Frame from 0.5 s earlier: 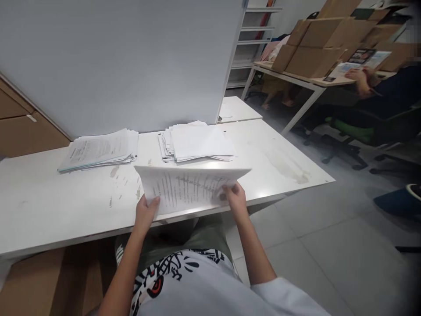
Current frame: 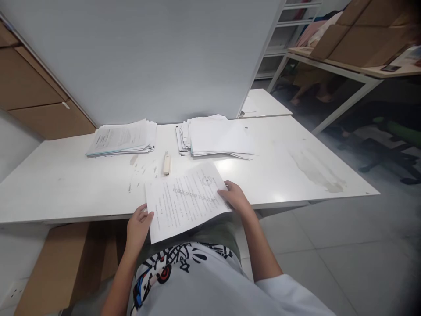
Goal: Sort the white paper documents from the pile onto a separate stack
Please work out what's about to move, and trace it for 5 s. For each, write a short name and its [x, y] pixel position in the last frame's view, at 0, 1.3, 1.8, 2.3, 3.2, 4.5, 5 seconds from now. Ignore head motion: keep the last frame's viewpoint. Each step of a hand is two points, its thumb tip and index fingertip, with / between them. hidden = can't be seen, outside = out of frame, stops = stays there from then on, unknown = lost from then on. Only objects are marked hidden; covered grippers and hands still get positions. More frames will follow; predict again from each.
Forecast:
printed white document with stamp and QR code: [187, 200] [189, 200] [191, 188] [195, 183] [139, 144] [109, 141] [109, 141]
blank white paper set: [220, 137] [220, 137] [220, 137] [220, 137] [220, 137] [227, 140] [229, 137]
left hand: [155, 213]/[149, 207] [155, 209]/[150, 202] [150, 190]/[147, 180] [177, 176]/[176, 162] unknown
right hand: [220, 192]/[219, 190] [222, 194]/[221, 192] [222, 186]/[221, 184] [222, 185]/[220, 182] [162, 138]/[161, 135] [203, 153]/[208, 141] [207, 150]/[208, 140]

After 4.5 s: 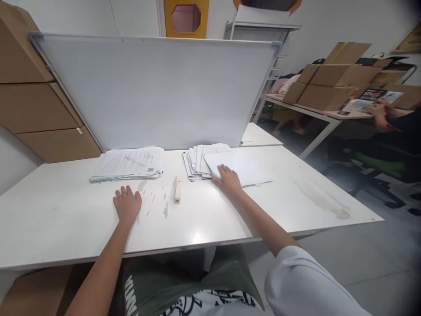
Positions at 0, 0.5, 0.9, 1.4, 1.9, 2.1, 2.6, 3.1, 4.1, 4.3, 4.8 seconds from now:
blank white paper set: [238, 166] [239, 163] [246, 161] [239, 159] [240, 172] [216, 217] [215, 234] [211, 228] [211, 230] [206, 254] [207, 236]
left hand: [136, 192]/[127, 187] [136, 192]/[127, 187] [136, 191]/[127, 186] [136, 192]/[127, 187] [152, 206]/[147, 196] [193, 244]/[189, 228] [170, 232]/[179, 223] [179, 231]/[176, 220] [156, 241]/[153, 236] [154, 245]/[150, 238] [155, 223]/[156, 222]
right hand: [214, 178]/[218, 167] [217, 175]/[217, 165] [219, 166]/[219, 157] [218, 168]/[221, 159] [228, 193]/[223, 179] [214, 253]/[208, 234] [216, 283]/[195, 256] [250, 215]/[252, 200] [251, 236]/[249, 230] [249, 254]/[247, 249] [247, 245]/[246, 240]

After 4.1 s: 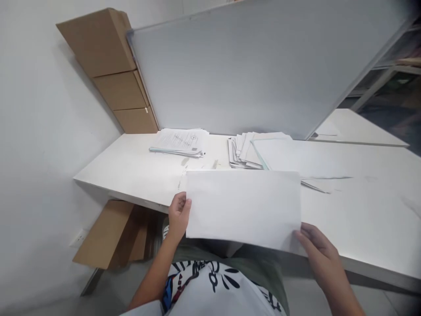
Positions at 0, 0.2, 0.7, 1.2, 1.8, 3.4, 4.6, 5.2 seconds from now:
blank white paper set: [242, 207] [232, 225] [237, 212] [240, 213] [247, 202] [212, 145] [178, 135] [178, 135]
blank white paper set: [299, 157] [299, 157] [299, 157] [299, 157] [299, 157] [299, 157] [316, 157] [326, 158]
left hand: [190, 200]/[188, 196] [187, 204]/[185, 199] [191, 189]/[191, 189] [192, 191]/[193, 194] [214, 184]/[221, 171] [184, 174]/[184, 168] [182, 168]/[181, 163] [181, 168]/[181, 163]
right hand: [291, 232]/[290, 228] [282, 248]/[281, 244] [282, 238]/[282, 235] [284, 241]/[281, 238] [285, 226]/[284, 224] [240, 165]/[240, 161] [285, 169]/[294, 162] [288, 178]/[301, 169]

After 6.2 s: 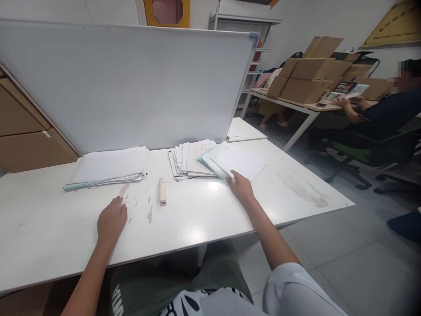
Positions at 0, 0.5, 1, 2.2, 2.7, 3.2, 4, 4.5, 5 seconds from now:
blank white paper set: [237, 161] [237, 161] [235, 161] [198, 234] [214, 271] [205, 246] [187, 251] [185, 242] [180, 235]
left hand: [123, 204]/[122, 198] [123, 206]/[123, 198] [122, 205]/[122, 199] [173, 250]/[174, 248] unknown
right hand: [229, 178]/[230, 170] [235, 175]/[232, 173] [225, 181]/[229, 172] [215, 249]/[204, 239] [261, 250]/[251, 245] [250, 236]/[246, 230] [223, 228]/[221, 226] [220, 222]/[218, 221] [215, 210]/[214, 209]

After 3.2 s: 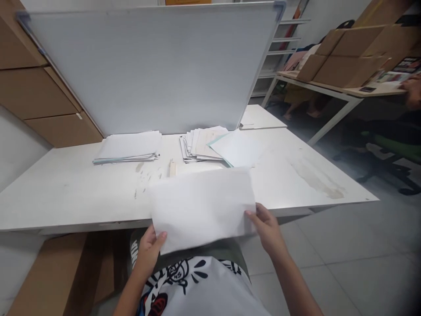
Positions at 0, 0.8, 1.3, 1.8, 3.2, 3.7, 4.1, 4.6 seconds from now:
blank white paper set: [203, 209] [188, 213] [186, 206] [183, 202] [164, 135] [129, 142] stops
paper set with teal cover: [237, 147] [237, 147] [237, 147] [237, 147] [237, 147] [237, 147] [240, 141] [262, 157]
left hand: [166, 226]/[165, 217] [152, 212]/[146, 206] [152, 203]/[147, 197] [148, 193]/[142, 187] [147, 175]/[143, 165] [146, 175]/[143, 165] [147, 170]/[144, 161] [184, 179]/[188, 172]
right hand: [245, 208]/[244, 205] [222, 201]/[221, 200] [219, 196]/[219, 196] [216, 186]/[216, 186] [197, 141]/[195, 142] [159, 140]/[162, 137] [225, 159]/[232, 151] [261, 181]/[267, 174]

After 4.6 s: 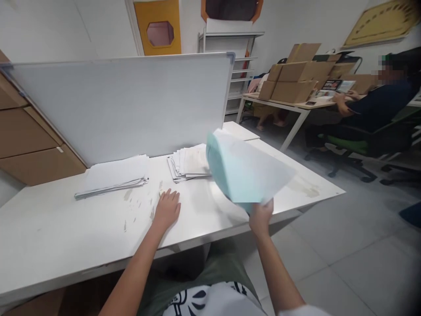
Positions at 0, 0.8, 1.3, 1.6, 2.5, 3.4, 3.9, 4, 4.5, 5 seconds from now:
paper set with teal cover: [245, 171] [221, 188] [219, 191] [218, 191] [193, 218] [190, 237] stops
left hand: [178, 202]/[180, 193] [177, 204]/[175, 203] [176, 208]/[173, 199] [181, 210]/[177, 200] [163, 244]/[158, 235] [155, 270]/[156, 266] [152, 269]/[152, 265] stops
right hand: [249, 193]/[253, 185] [249, 201]/[250, 194] [250, 201]/[248, 199] [247, 199]/[249, 195] [238, 215]/[237, 217] [231, 232]/[230, 226] [230, 231]/[228, 225] stops

